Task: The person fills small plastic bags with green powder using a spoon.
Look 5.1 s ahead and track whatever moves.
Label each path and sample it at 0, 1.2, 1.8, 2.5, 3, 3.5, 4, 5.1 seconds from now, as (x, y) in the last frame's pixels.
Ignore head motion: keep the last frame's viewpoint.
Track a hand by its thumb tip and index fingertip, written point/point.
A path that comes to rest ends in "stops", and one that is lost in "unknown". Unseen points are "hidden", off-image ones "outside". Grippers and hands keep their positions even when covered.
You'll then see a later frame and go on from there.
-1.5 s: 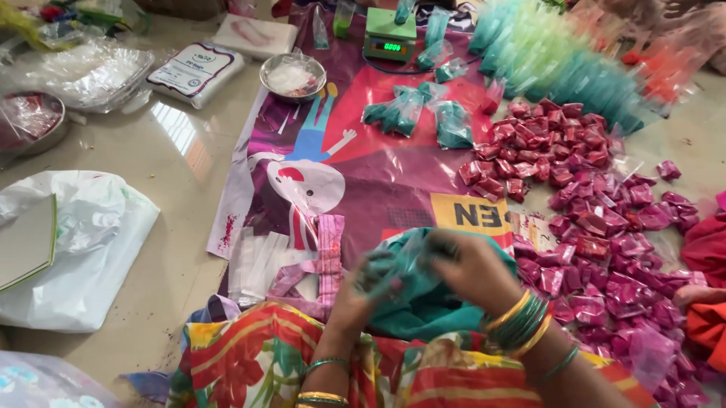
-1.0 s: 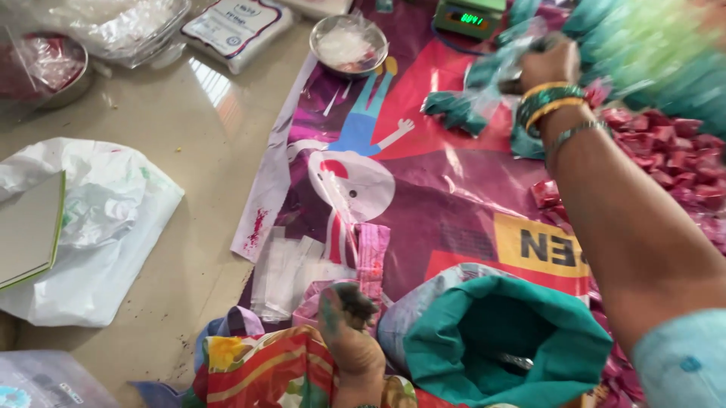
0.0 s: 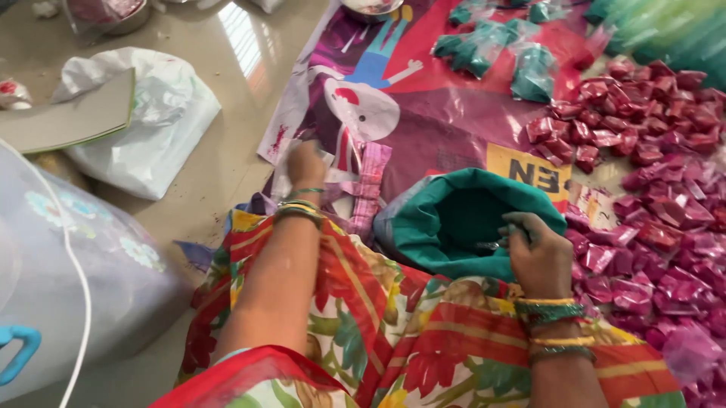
small clear plastic bag with white print: hidden hidden hidden (336, 153) (330, 152) (450, 229) (450, 234) (452, 245)
left hand: (316, 154)/(317, 151) (327, 176)/(305, 164) (334, 172)/(308, 165) (337, 148)/(329, 148) (329, 140)/(321, 146) (445, 240)/(434, 235) (448, 243)/(442, 228) (432, 244)/(435, 234)
right hand: (515, 227)/(509, 214) (496, 231)/(493, 217) (502, 228)/(499, 216) (496, 229)/(492, 218) (497, 229)/(491, 218) (474, 243)/(467, 215) (464, 251)/(462, 234) (467, 262)/(455, 250)

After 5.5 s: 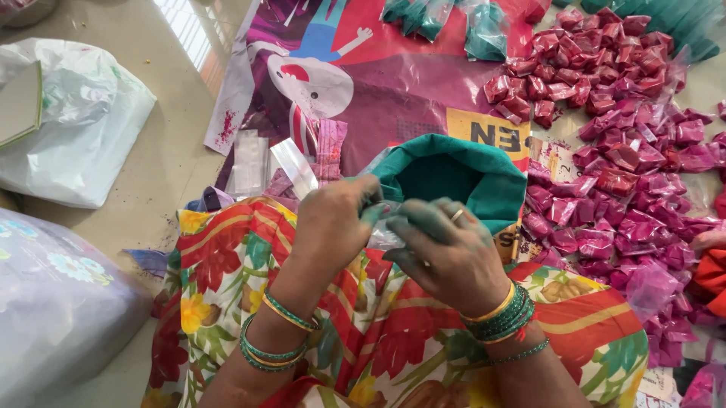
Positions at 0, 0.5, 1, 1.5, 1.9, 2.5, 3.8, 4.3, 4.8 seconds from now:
small clear plastic bag with white print: (386, 227) (392, 204) (379, 207) (367, 201) (365, 200) (365, 200) (359, 198) (360, 198) (359, 192)
metal spoon: hidden (449, 210) (449, 210) (450, 206) (451, 204) (452, 200) (445, 191) (388, 206) (467, 187)
left hand: (379, 205)/(372, 196) (418, 241)/(422, 229) (362, 192)/(349, 139) (334, 169)/(335, 156) (329, 169)/(344, 168) (327, 169)/(343, 171) (312, 174)/(332, 174) (309, 175)/(335, 175) (310, 185)/(333, 173)
right hand: (392, 253)/(394, 218) (408, 249)/(408, 242) (387, 261)/(371, 217) (430, 227)/(420, 212) (458, 210)/(469, 204) (449, 198)/(461, 196) (496, 184)/(502, 191) (401, 207)/(406, 210) (465, 187)/(473, 181)

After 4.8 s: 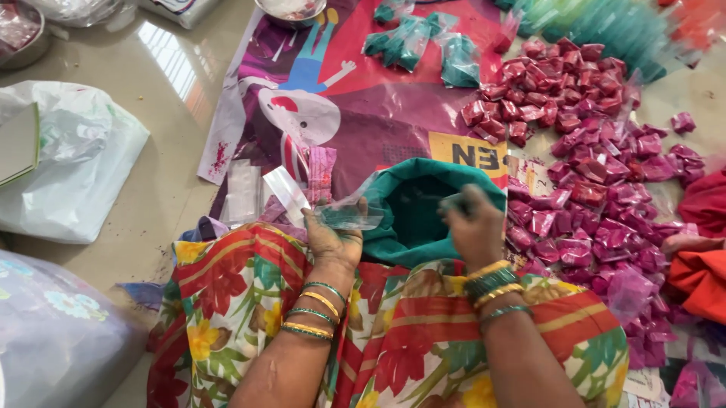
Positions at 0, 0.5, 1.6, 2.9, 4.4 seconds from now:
metal spoon: (449, 203) (423, 225) (399, 212) (433, 213) (419, 219)
right hand: (448, 203)/(454, 197) (420, 219)/(426, 215) (400, 218)/(404, 222) (460, 206)/(467, 210) (419, 217)/(424, 209)

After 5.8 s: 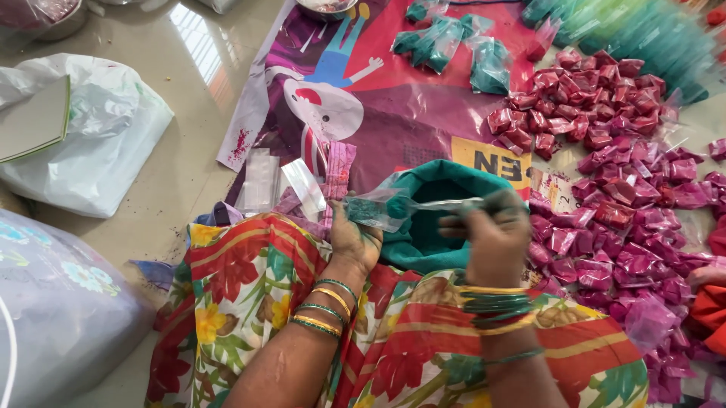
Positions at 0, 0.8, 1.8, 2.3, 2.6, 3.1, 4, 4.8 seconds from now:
small clear plastic bag with white print: (377, 209) (367, 213) (416, 202) (430, 215) (414, 201) (396, 181) (386, 187) (399, 202)
metal spoon: (437, 205) hidden hidden hidden hidden hidden (456, 225) (489, 191)
left hand: (330, 201)/(352, 194) (328, 204)/(352, 198) (362, 191)/(406, 196) (418, 244)/(424, 214) (404, 243)/(405, 206) (399, 219)/(396, 188) (344, 182)/(380, 182) (358, 186)/(379, 195)
right hand: (467, 201)/(475, 204) (462, 233)/(462, 223) (442, 211)/(450, 197) (448, 219)/(451, 213) (502, 192)/(504, 166) (464, 231)/(477, 224) (460, 217)/(468, 217) (543, 189)/(550, 192)

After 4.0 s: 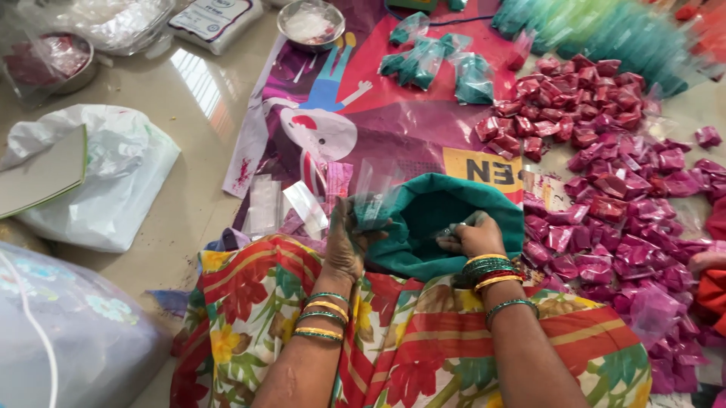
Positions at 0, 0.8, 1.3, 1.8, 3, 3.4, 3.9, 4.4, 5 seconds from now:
small clear plastic bag with white print: (377, 201) (392, 214) (383, 211) (373, 213) (385, 215) (391, 213) (386, 210) (361, 198) (366, 197)
metal spoon: (450, 231) (473, 195) (453, 198) (431, 224) (472, 208) (441, 190) (430, 192) (432, 227) (440, 229)
left hand: (336, 199)/(371, 196) (350, 202)/(372, 209) (338, 197)/(371, 206) (333, 196)/(375, 210) (342, 199)/(376, 213) (348, 198)/(382, 214) (341, 194)/(381, 210) (313, 194)/(359, 197) (315, 194)/(360, 195)
right hand: (454, 224)/(461, 223) (523, 189)/(530, 191) (464, 213)/(467, 214) (430, 222)/(436, 206) (519, 196)/(526, 199) (480, 176)/(487, 179) (470, 197)/(480, 198) (431, 217)/(438, 219) (460, 216)/(470, 218)

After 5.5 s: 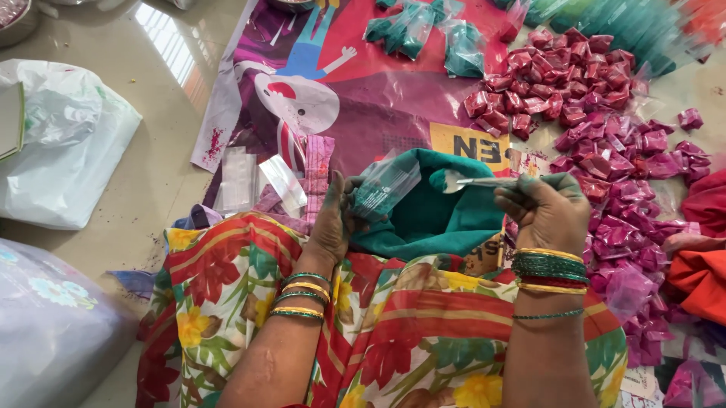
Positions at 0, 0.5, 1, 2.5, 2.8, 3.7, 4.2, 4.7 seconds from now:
small clear plastic bag with white print: (383, 188) (388, 190) (383, 189) (410, 214) (412, 215) hidden hidden hidden
metal spoon: (479, 182) (418, 196) (458, 210) hidden hidden hidden hidden hidden
left hand: (332, 174)/(370, 180) (337, 174)/(369, 182) (351, 191)/(380, 183) (398, 240)/(404, 203) (396, 236)/(404, 203) (364, 216)/(398, 215) (350, 190)/(349, 189) (283, 183)/(248, 181)
right hand: (528, 176)/(535, 181) (439, 199)/(441, 195) (458, 200)/(471, 199) (419, 240)/(426, 192) (433, 224)/(438, 214) (490, 19)/(492, 18) (456, 200)/(456, 195) (455, 192)/(459, 194)

